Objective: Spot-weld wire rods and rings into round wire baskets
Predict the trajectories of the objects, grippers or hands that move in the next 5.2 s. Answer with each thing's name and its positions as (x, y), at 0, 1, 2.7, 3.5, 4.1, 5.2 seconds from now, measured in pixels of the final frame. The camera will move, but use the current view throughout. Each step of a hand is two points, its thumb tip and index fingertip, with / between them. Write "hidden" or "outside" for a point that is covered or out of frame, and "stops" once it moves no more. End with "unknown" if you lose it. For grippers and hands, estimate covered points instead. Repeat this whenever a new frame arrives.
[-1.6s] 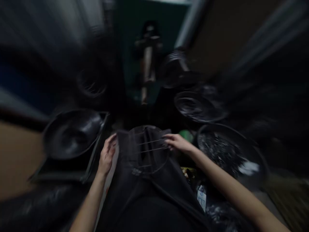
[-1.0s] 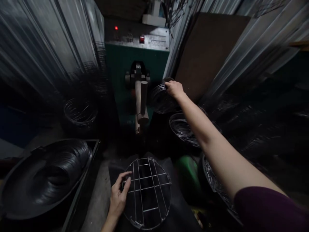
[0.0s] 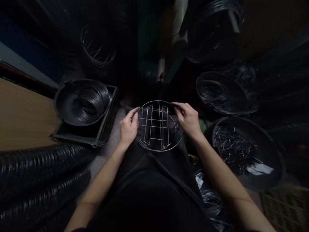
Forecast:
left hand: (137, 113)/(140, 108) (147, 117)/(145, 107) unknown
right hand: (176, 107)/(171, 103) (172, 127)/(176, 115) (205, 103)/(206, 100) (187, 131)/(184, 128) (176, 134)/(175, 128) (172, 145)/(177, 137)

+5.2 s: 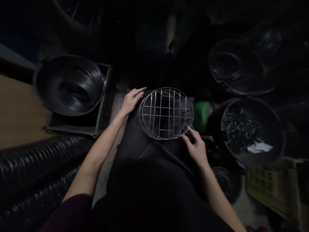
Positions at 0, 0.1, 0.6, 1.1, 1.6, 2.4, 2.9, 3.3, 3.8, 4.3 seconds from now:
round wire grid basket frame: (166, 113) (166, 107) (166, 110) (167, 109) (169, 106) (183, 107) (190, 99) (176, 105) (171, 105) (173, 84)
large wire ring: (166, 113) (166, 107) (166, 110) (167, 109) (169, 106) (183, 107) (192, 94) (178, 99) (173, 99) (174, 74)
medium wire ring: (164, 116) (164, 109) (166, 112) (165, 111) (167, 108) (166, 110) hidden hidden hidden hidden
short wire rod: hidden hidden hidden hidden hidden hidden (252, 123) (267, 118) (181, 114) (171, 85)
left hand: (146, 90)/(148, 85) (147, 91)/(148, 85) (153, 93)/(154, 87) (153, 93)/(154, 88) (152, 92)/(153, 88) (166, 85)/(171, 69) (161, 108)/(176, 78) (162, 115)/(165, 85) (160, 114)/(168, 96) (157, 97)/(164, 71)
right hand: (181, 130)/(185, 121) (192, 124)/(190, 117) (188, 118)/(189, 110) (188, 122)/(187, 116) (165, 133)/(185, 119) (223, 107)/(223, 105) (251, 121)/(253, 120) (272, 108)/(264, 110) (184, 118)/(179, 112) (171, 96)/(166, 89)

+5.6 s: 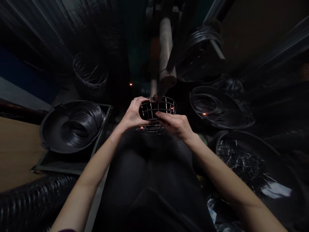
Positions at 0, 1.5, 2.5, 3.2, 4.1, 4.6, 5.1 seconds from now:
round wire grid basket frame: (157, 115) (154, 120) (159, 115) (156, 112) (145, 96) (145, 95) (149, 112)
left hand: (150, 123)/(149, 103) (144, 131)/(140, 110) (152, 123)/(152, 107) (152, 114)/(151, 98) (126, 129)/(119, 116) (137, 122)/(132, 97) (139, 122)/(125, 100)
right hand: (160, 123)/(156, 117) (174, 146)/(170, 136) (160, 122)/(155, 117) (164, 111)/(164, 111) (233, 159)/(236, 157) (233, 148)/(231, 146) (234, 143)/(231, 146)

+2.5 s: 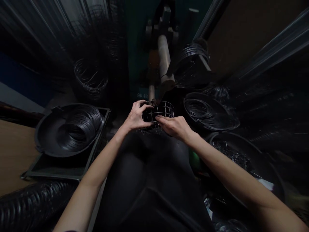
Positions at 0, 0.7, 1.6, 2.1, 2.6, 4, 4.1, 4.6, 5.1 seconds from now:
round wire grid basket frame: (156, 117) (154, 114) (144, 99) (144, 98) (148, 114) (156, 121) (157, 121) (157, 116) (154, 113)
left hand: (151, 123)/(152, 108) (151, 115)/(150, 100) (126, 130)/(119, 118) (137, 123)/(132, 99) (140, 122)/(126, 102) (151, 130)/(152, 114) (151, 130)/(152, 114) (151, 124)/(151, 108) (151, 117)/(149, 101)
right hand: (159, 122)/(154, 117) (162, 112)/(162, 112) (223, 156)/(226, 155) (223, 146)/(221, 145) (223, 142)/(221, 144) (160, 129)/(156, 125) (160, 128)/(156, 124) (159, 121)/(156, 117) (164, 113)/(164, 113)

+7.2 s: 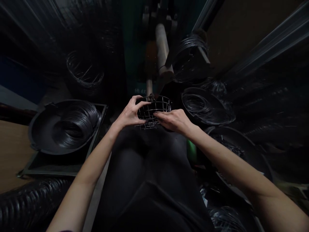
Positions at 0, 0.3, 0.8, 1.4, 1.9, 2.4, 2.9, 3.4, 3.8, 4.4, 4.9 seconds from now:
round wire grid basket frame: (154, 112) (154, 110) (152, 109) (150, 103) (151, 101) (151, 101) (152, 100) (149, 110) (150, 119) (155, 114) (153, 112)
left hand: (145, 121)/(150, 103) (145, 118)/(150, 101) (145, 113)/(148, 97) (147, 103)/(146, 84) (131, 120)/(121, 113) (134, 119)/(126, 103) (140, 114)/(126, 94) (137, 117)/(122, 96) (142, 128)/(143, 112) (150, 121)/(151, 107) (150, 117)/(149, 102)
right hand: (159, 118)/(154, 115) (159, 115)/(155, 113) (161, 109)/(160, 108) (162, 100)/(163, 98) (204, 150)/(202, 148) (220, 146)/(217, 143) (214, 145)/(213, 146) (173, 141)/(171, 135) (150, 122)/(150, 123) (160, 121)/(156, 119) (158, 114)/(155, 113)

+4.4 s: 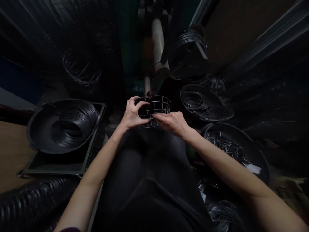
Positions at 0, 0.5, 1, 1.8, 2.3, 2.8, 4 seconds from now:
round wire grid basket frame: (153, 111) (151, 110) (149, 106) (147, 100) (146, 114) (152, 112) (149, 106)
left hand: (148, 119)/(148, 104) (147, 115)/(146, 99) (146, 108)/(144, 93) (136, 109)/(124, 92) (139, 123)/(141, 110) (146, 119)/(148, 104) (147, 106)/(143, 93)
right hand: (158, 118)/(153, 117) (155, 112)/(153, 111) (158, 105)/(158, 104) (175, 146)/(175, 151) (149, 122)/(150, 124) (157, 118)/(151, 115) (159, 103)/(158, 102)

